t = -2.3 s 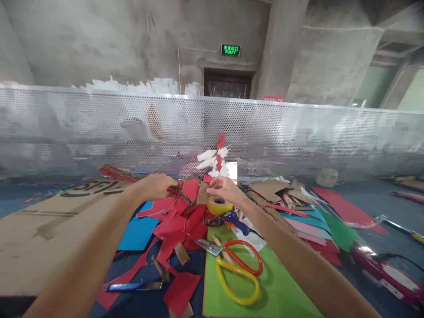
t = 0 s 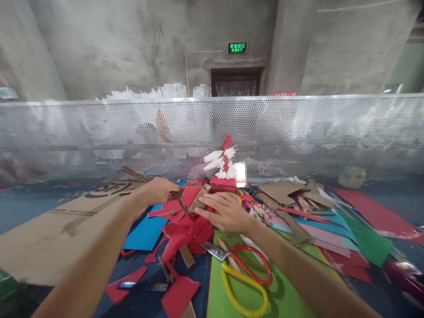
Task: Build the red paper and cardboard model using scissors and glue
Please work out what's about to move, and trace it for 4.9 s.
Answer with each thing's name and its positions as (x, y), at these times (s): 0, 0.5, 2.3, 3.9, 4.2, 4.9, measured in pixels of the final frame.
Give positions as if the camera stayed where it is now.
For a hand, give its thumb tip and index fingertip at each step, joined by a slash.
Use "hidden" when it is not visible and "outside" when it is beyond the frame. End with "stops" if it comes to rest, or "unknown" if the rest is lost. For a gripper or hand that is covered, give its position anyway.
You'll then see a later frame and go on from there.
red paper and cardboard model: (191, 196) (190, 197) (196, 189) (190, 181) (189, 171) (193, 170)
scissors with yellow and red handles: (237, 268) (237, 268) (237, 268) (248, 240) (229, 189) (219, 203)
left hand: (177, 196)/(179, 197) (177, 196)/(179, 197) (170, 192)/(201, 186) (171, 183)/(192, 168) (176, 181)/(190, 156) (185, 183)/(198, 161)
right hand: (210, 216)/(196, 211) (217, 211)/(204, 208) (213, 204)/(202, 193) (257, 244)/(246, 233) (225, 193)/(224, 186) (209, 200)/(209, 199)

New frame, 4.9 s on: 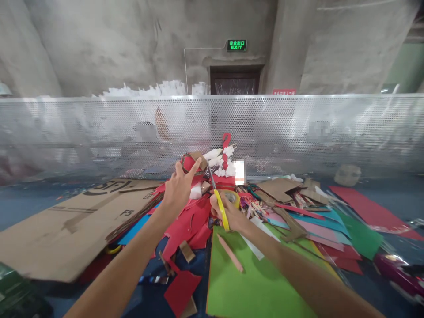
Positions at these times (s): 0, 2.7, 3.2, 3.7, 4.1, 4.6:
red paper and cardboard model: (193, 168) (201, 169) (194, 165) (189, 165) (203, 181) (214, 183)
scissors with yellow and red handles: (219, 200) hidden (227, 198) (218, 246) (216, 252) (216, 252)
left hand: (185, 180)/(198, 159) (189, 185)/(205, 164) (182, 181)/(197, 159) (174, 177)/(192, 160) (181, 187)/(209, 181) (189, 189)/(221, 184)

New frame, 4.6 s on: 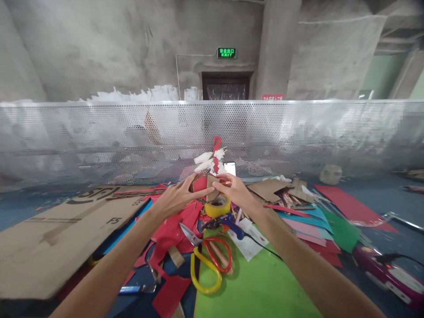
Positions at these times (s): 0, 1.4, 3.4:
red paper and cardboard model: (203, 186) (202, 191) (176, 198)
left hand: (179, 194)/(210, 188) (182, 194)/(206, 183) (166, 195)/(174, 173)
right hand: (212, 184)/(214, 179) (212, 188)/(214, 178) (210, 202)/(206, 201)

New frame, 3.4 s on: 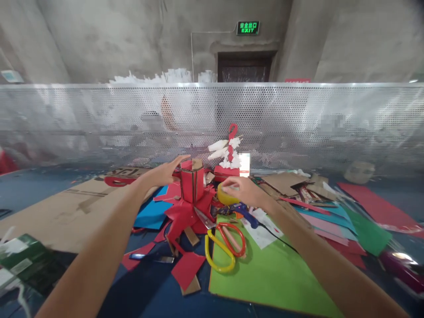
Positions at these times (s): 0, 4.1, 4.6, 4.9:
red paper and cardboard model: (190, 182) hidden (199, 178) (200, 181)
irregular red paper sheet: (178, 228) (245, 192) stops
right hand: (225, 189)/(221, 188) (248, 177)/(246, 172) stops

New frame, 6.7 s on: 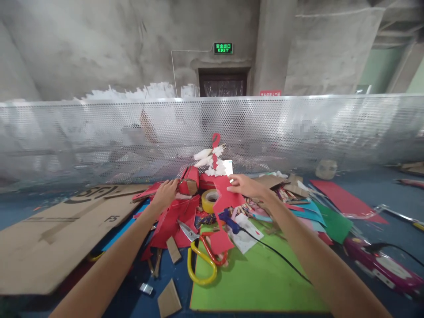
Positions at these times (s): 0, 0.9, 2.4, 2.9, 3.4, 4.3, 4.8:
scissors with yellow and red handles: (202, 253) (202, 253) (204, 249) (211, 221) (211, 233) (209, 232) (212, 229)
irregular red paper sheet: (225, 200) (208, 218) (179, 201) (168, 198) (169, 204) (171, 208) (173, 208)
left hand: (175, 190)/(180, 182) (205, 214)/(201, 213) (177, 192)/(170, 195) (168, 187)/(162, 193) (175, 190)/(176, 199) (184, 193)/(180, 209) (187, 194)/(181, 207)
right hand: (226, 190)/(224, 179) (204, 212)/(202, 198) (203, 255)/(200, 241) (206, 238)/(207, 221) (191, 243)/(197, 234) (193, 231)/(198, 240) (198, 225)/(203, 232)

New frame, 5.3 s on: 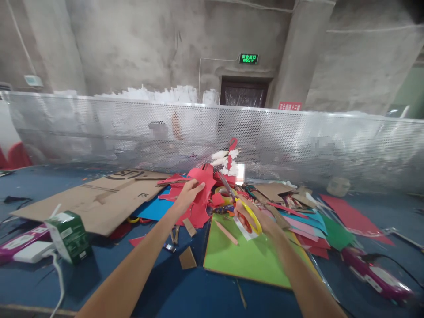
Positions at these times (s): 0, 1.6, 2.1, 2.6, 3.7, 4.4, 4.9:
scissors with yellow and red handles: hidden (239, 208) (236, 210) (233, 213) (245, 199) (231, 209) (234, 202)
irregular red paper sheet: (198, 194) (193, 183) (199, 183) (199, 184) (220, 194) (215, 213) (197, 196)
left hand: (209, 185)/(198, 189) (205, 182)/(201, 185) (208, 184)/(205, 187) (209, 185)/(207, 186) (222, 195)/(219, 196) (206, 197)/(204, 196) (200, 187)/(196, 188)

